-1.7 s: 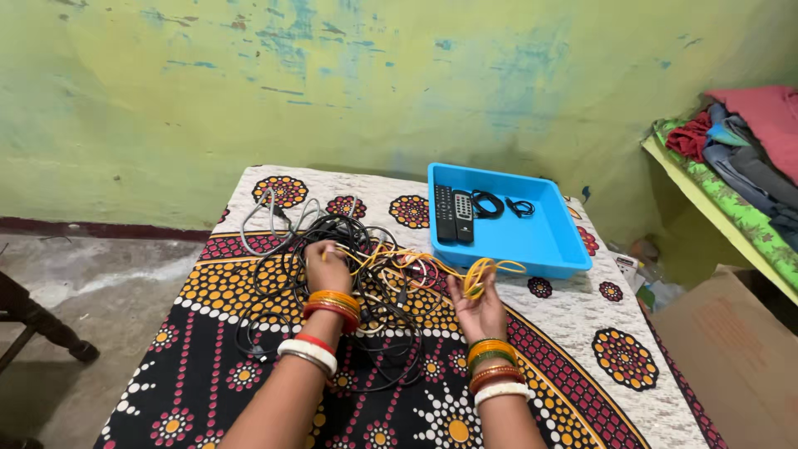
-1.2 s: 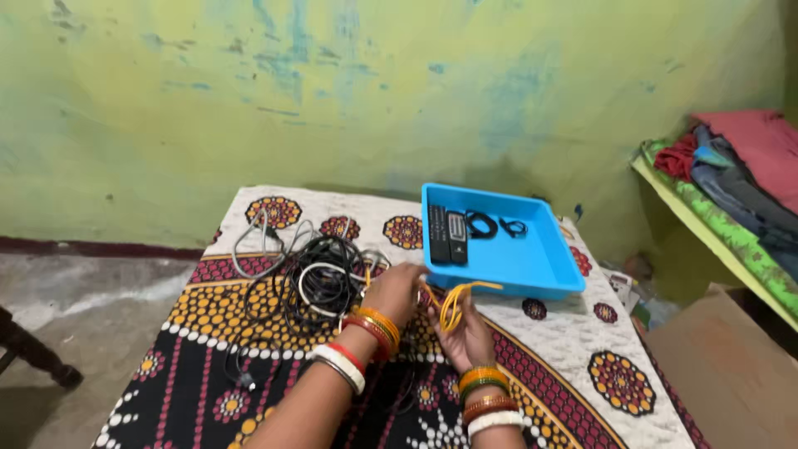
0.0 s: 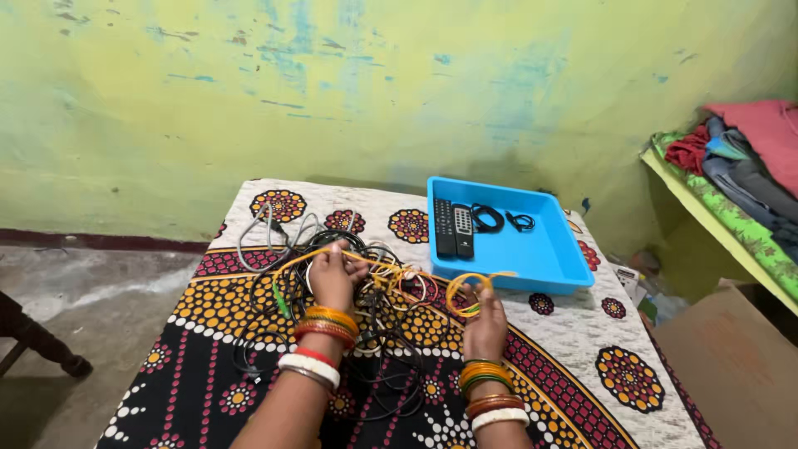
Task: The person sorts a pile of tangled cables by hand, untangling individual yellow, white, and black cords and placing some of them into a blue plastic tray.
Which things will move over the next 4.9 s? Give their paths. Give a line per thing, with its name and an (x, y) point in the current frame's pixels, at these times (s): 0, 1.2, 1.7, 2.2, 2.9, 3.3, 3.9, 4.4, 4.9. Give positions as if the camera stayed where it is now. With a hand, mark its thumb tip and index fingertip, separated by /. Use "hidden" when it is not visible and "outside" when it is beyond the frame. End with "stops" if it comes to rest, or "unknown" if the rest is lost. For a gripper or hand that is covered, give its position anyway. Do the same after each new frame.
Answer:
yellow cable with green connectors: (459, 291) (451, 289) (455, 295) (454, 304) (473, 289) (459, 294) (463, 296) (449, 291) (435, 299)
left hand: (333, 245)/(346, 244) (417, 287)/(425, 262) (425, 298)/(425, 294) (422, 302)/(422, 294) (360, 262)/(364, 258) (382, 283)/(386, 258) (405, 280)/(413, 280) (413, 253)/(404, 260) (390, 244)/(389, 254)
right hand: (491, 294)/(482, 286) (466, 284)/(469, 286) (450, 285)/(437, 284) (453, 294)/(443, 288) (494, 285)/(492, 290) (481, 280)/(472, 287) (480, 282)/(467, 288) (476, 288)/(466, 284) (473, 283)/(467, 289)

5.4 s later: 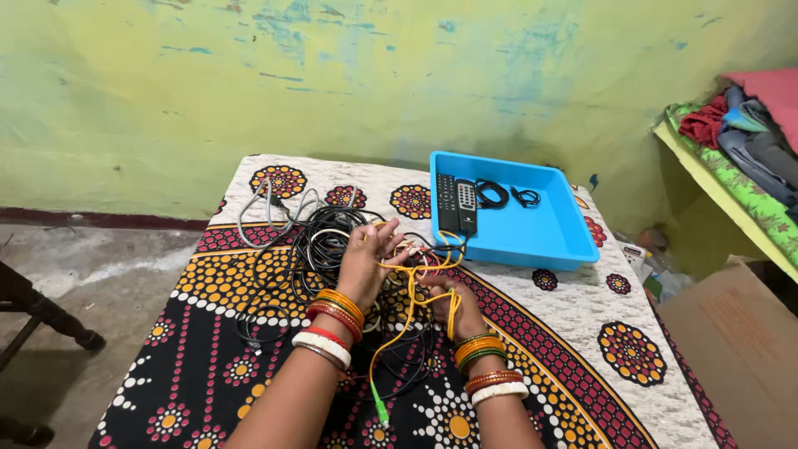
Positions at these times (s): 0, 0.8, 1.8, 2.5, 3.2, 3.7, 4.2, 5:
yellow cable with green connectors: (431, 289) (438, 290) (448, 283) (449, 282) (431, 288) (428, 287) (431, 286) (417, 288)
left hand: (370, 226)/(382, 226) (355, 232)/(352, 228) (352, 214)/(354, 214) (332, 252)/(332, 244) (391, 272)/(395, 260) (358, 254)/(364, 255) (357, 277)/(372, 244) (401, 279)/(404, 272)
right hand: (434, 287)/(424, 285) (443, 277)/(436, 281) (445, 273)/(440, 274) (444, 276)/(445, 272) (418, 286)/(419, 280) (420, 284)/(422, 279) (424, 280)/(421, 272) (412, 288)/(409, 269)

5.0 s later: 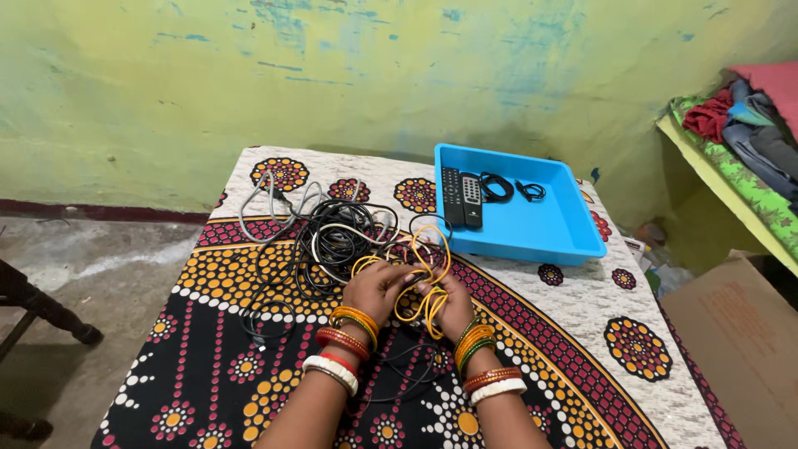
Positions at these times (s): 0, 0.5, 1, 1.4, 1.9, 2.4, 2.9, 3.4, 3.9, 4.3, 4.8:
yellow cable with green connectors: (425, 287) (429, 278) (465, 262) (459, 268) (465, 225) (461, 241) (442, 253) (428, 243) (428, 252) (441, 240) (469, 221)
left hand: (410, 278)/(412, 270) (411, 262)/(408, 258) (339, 178)/(349, 181) (307, 204)/(309, 196) (434, 201)/(438, 184) (455, 254)/(457, 251) (426, 224)/(431, 240) (413, 207)/(415, 222) (433, 217)/(426, 223) (431, 203)/(423, 203) (428, 232)/(426, 233)
right hand: (419, 287)/(416, 267) (422, 271)/(421, 253) (467, 247)/(461, 244) (475, 266)/(470, 260) (462, 186)/(458, 184) (462, 208)/(457, 205) (448, 233)/(439, 228) (457, 248)/(435, 247) (460, 249)/(447, 232) (464, 225)/(450, 227) (503, 215)/(485, 215)

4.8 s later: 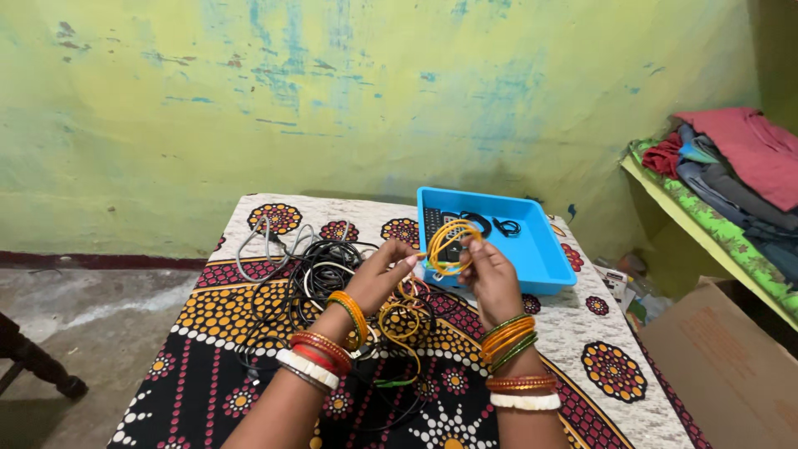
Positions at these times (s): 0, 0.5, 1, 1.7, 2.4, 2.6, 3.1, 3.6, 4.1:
yellow cable with green connectors: (449, 249) (444, 256) (432, 255) (419, 274) (432, 260) (438, 258) (437, 259) (430, 263) (420, 266)
left hand: (414, 260)/(412, 262) (430, 276)/(434, 266) (431, 265)/(431, 255) (413, 248)/(413, 266) (398, 248)/(417, 254) (376, 242)/(415, 250) (405, 256)/(417, 266) (405, 254)/(418, 262) (397, 244)/(404, 258)
right hand: (478, 243)/(463, 243) (470, 252)/(456, 252) (446, 265)/(436, 262) (437, 264)/(425, 261) (464, 238)/(450, 249) (477, 236)/(463, 246) (469, 247)/(459, 254) (459, 255)/(446, 260) (446, 259)/(434, 267)

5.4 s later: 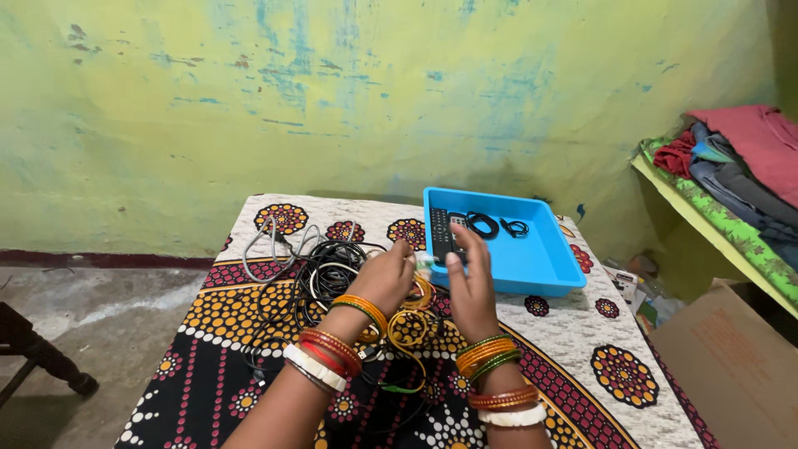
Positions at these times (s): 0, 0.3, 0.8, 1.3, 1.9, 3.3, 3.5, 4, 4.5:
yellow cable with green connectors: (414, 297) (414, 285) (453, 260) (433, 264) (430, 271) (413, 291) (416, 275) (459, 227) (453, 240)
left hand: (410, 255)/(405, 256) (411, 248)/(404, 235) (433, 275)/(432, 269) (388, 254)/(382, 256) (426, 259)/(434, 271) (423, 255)/(420, 243) (413, 241)/(404, 229) (430, 290)/(428, 280) (445, 290)/(442, 275)
right hand: (458, 255)/(462, 228) (417, 276)/(413, 247) (476, 245)/(462, 254) (460, 250)/(443, 257) (453, 256)/(438, 265) (422, 267)/(419, 233) (425, 265)/(420, 256) (488, 223)/(471, 226) (479, 239)/(460, 241)

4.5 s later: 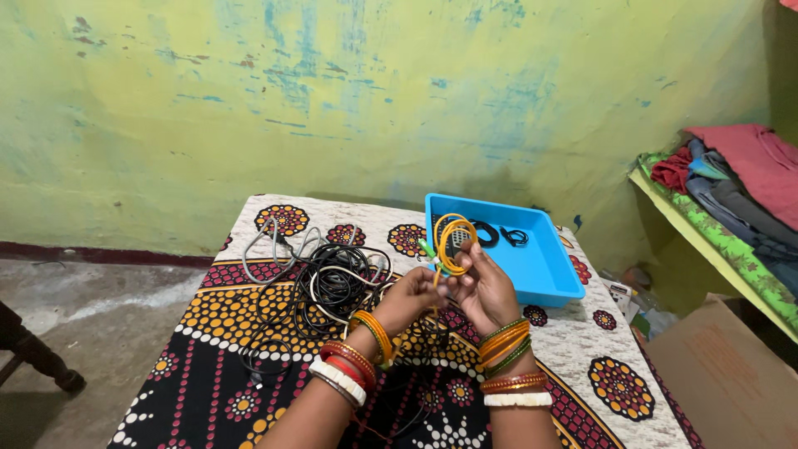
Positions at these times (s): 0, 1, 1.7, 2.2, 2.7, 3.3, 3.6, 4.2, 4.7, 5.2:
yellow cable with green connectors: (454, 246) (430, 270) (467, 256) (427, 262) (429, 263) (396, 233) (365, 231) (420, 269) (443, 261) (449, 258)
left hand: (445, 296)/(442, 280) (388, 268)/(385, 268) (382, 296)/(386, 296) (395, 226)/(403, 209) (418, 252)/(422, 270) (365, 221)/(378, 232) (335, 220)/(349, 228) (418, 245)/(414, 256) (403, 240)/(412, 244) (421, 270)/(429, 279)
right hand: (481, 246)/(462, 247) (459, 264)/(440, 266) (495, 259)/(479, 256) (459, 250)/(440, 257) (450, 252)/(437, 257) (406, 287)/(398, 271) (395, 310)/(397, 308) (422, 264)/(429, 235) (475, 239)/(466, 252) (489, 242)/(473, 251)

